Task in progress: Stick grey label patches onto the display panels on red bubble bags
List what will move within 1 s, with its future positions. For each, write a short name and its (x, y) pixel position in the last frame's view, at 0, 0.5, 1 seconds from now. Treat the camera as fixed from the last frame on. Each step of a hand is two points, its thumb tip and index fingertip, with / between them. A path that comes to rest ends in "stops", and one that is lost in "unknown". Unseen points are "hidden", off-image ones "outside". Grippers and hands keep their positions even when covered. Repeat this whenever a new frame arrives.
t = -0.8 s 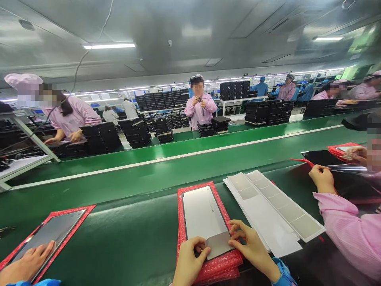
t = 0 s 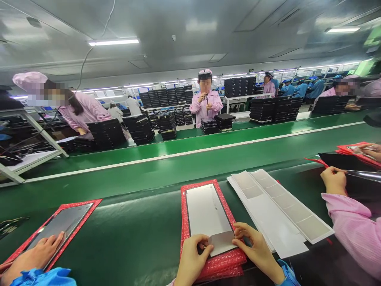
left hand: (211, 246)/(211, 243) (211, 244)/(211, 243) (209, 247)/(205, 232)

